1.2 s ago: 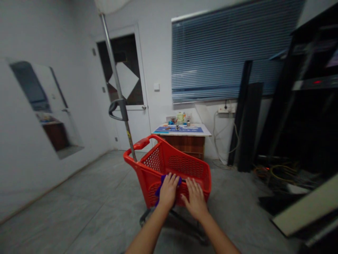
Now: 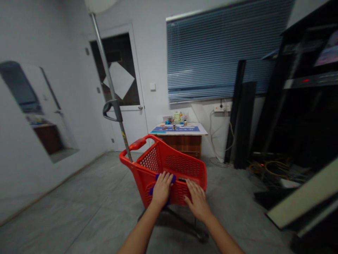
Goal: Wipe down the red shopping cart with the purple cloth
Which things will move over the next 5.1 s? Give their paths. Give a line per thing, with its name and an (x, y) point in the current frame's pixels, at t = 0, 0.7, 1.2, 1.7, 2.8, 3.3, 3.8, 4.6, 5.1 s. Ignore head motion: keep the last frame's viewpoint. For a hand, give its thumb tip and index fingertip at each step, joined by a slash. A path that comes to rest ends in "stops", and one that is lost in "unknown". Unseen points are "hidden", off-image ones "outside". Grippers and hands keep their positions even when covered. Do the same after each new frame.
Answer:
purple cloth: (160, 184) (164, 186) (163, 187) (167, 189) (163, 188) (163, 188) (173, 194) (166, 189) (169, 191)
left hand: (170, 182)/(173, 174) (172, 183)/(175, 176) (171, 183)/(174, 176) (171, 184)/(176, 177) (170, 186)/(174, 177) (169, 185)/(173, 177) (176, 191)/(181, 182) (171, 186)/(174, 178) (172, 189)/(179, 181)

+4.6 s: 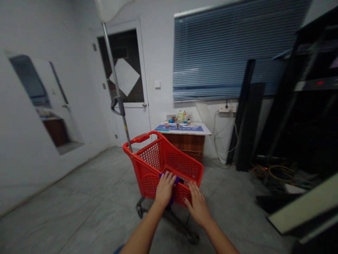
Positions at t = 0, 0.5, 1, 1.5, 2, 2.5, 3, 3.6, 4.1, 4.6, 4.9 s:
purple cloth: (168, 186) (171, 188) (172, 190) (169, 190) (171, 192) (162, 193) (161, 190) (158, 194) (154, 195) (158, 198) (162, 196)
left hand: (173, 183)/(176, 176) (174, 186)/(181, 179) (177, 190)/(182, 182) (174, 189)/(179, 182) (175, 191)/(182, 185) (164, 192)/(173, 187) (163, 189)/(170, 183) (161, 189)/(167, 181) (160, 187)/(166, 180) (164, 192)/(169, 185) (166, 196)/(171, 188)
right hand: (185, 197)/(188, 183) (184, 197)/(187, 184) (186, 196)/(186, 183) (184, 196)/(186, 184) (183, 197)/(185, 187) (177, 196)/(178, 187) (177, 193)/(179, 182) stops

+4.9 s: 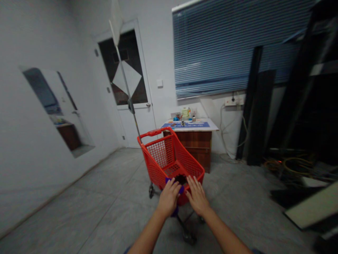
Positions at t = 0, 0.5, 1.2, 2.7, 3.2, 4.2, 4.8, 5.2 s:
purple cloth: (173, 193) (172, 193) (158, 195) (158, 194) (161, 194) (159, 194) (158, 195) (163, 195)
left hand: (177, 193)/(182, 186) (176, 191)/(180, 185) (164, 188)/(169, 183) (162, 190)/(166, 183) (166, 189)/(169, 180) (165, 190)/(168, 181) (162, 192)/(166, 183) (168, 192)/(173, 182)
right hand: (186, 190)/(187, 178) (186, 191)/(187, 178) (180, 190)/(182, 178) (174, 191)/(178, 180) (174, 193)/(176, 179) (174, 193)/(176, 180) (174, 198)/(176, 183) (175, 197)/(177, 182)

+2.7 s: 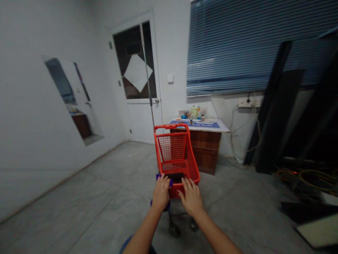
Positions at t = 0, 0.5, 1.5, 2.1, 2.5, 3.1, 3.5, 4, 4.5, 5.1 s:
red shopping cart: (176, 159) (178, 159) (177, 159) (178, 161) (179, 160) (178, 159) (178, 160) (180, 161) (184, 162) (183, 162)
purple cloth: (162, 190) (165, 190) (162, 190) (162, 190) (167, 191) (166, 191) (166, 190) (164, 191) (173, 193) (169, 191)
left hand: (166, 186)/(170, 179) (170, 186)/(173, 177) (169, 186)/(172, 177) (166, 188)/(171, 180) (172, 189)/(177, 179) (170, 188)/(175, 179) (172, 188)/(176, 178) (169, 189)/(175, 180) (179, 189)/(184, 180) (174, 188)/(178, 180)
right hand: (179, 189)/(182, 178) (178, 191)/(181, 177) (178, 191)/(181, 178) (178, 195)/(180, 181) (179, 195)/(181, 181) (179, 194)/(181, 180) (179, 194)/(182, 180) (178, 197)/(182, 183) (182, 197)/(187, 182) (182, 199)/(186, 183)

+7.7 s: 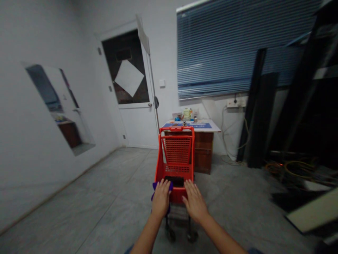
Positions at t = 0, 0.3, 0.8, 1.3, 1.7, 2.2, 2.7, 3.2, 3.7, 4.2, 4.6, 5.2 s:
red shopping cart: (175, 163) (175, 163) (178, 165) (180, 165) (182, 165) (184, 164) (185, 164) (185, 165) (185, 164) (187, 164) (192, 165) (198, 168)
purple cloth: (162, 194) (167, 196) (159, 194) (170, 199) (169, 198) (169, 197) (167, 195) (163, 195) (168, 196) (163, 196) (165, 201) (166, 202)
left hand: (168, 191)/(171, 182) (174, 194)/(178, 183) (165, 194)/(170, 186) (173, 196)/(178, 186) (172, 196)/(177, 186) (173, 195)/(177, 186) (172, 194)/(175, 185) (168, 191)/(171, 183) (171, 193)/(175, 185) (168, 191)/(171, 184) (168, 189)/(171, 182) (169, 187)/(172, 181)
right hand: (183, 196)/(184, 183) (183, 196)/(185, 184) (178, 198)/(179, 184) (180, 197)/(180, 183) (177, 197)/(179, 182) (177, 198)/(179, 181) (175, 199)/(178, 182) (175, 200)/(178, 182) (186, 181)/(184, 175) (181, 184)/(179, 175) (184, 185)/(182, 177) (184, 186)/(182, 177)

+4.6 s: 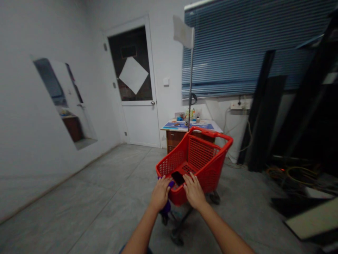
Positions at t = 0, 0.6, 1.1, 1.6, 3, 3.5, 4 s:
red shopping cart: (193, 165) (199, 168) (203, 168) (204, 167) (208, 171) stops
purple cloth: (165, 198) (166, 199) (171, 200) (172, 195) (173, 192) stops
left hand: (168, 187)/(172, 180) (169, 185)/(173, 180) (173, 188)/(176, 182) (177, 184)/(178, 177) (181, 184)/(183, 177) stops
right hand: (185, 184)/(183, 176) (184, 185)/(183, 176) (187, 185)/(186, 175) (192, 182)/(191, 172) (193, 185)/(192, 175) (192, 185)/(191, 174) (190, 185)/(191, 174)

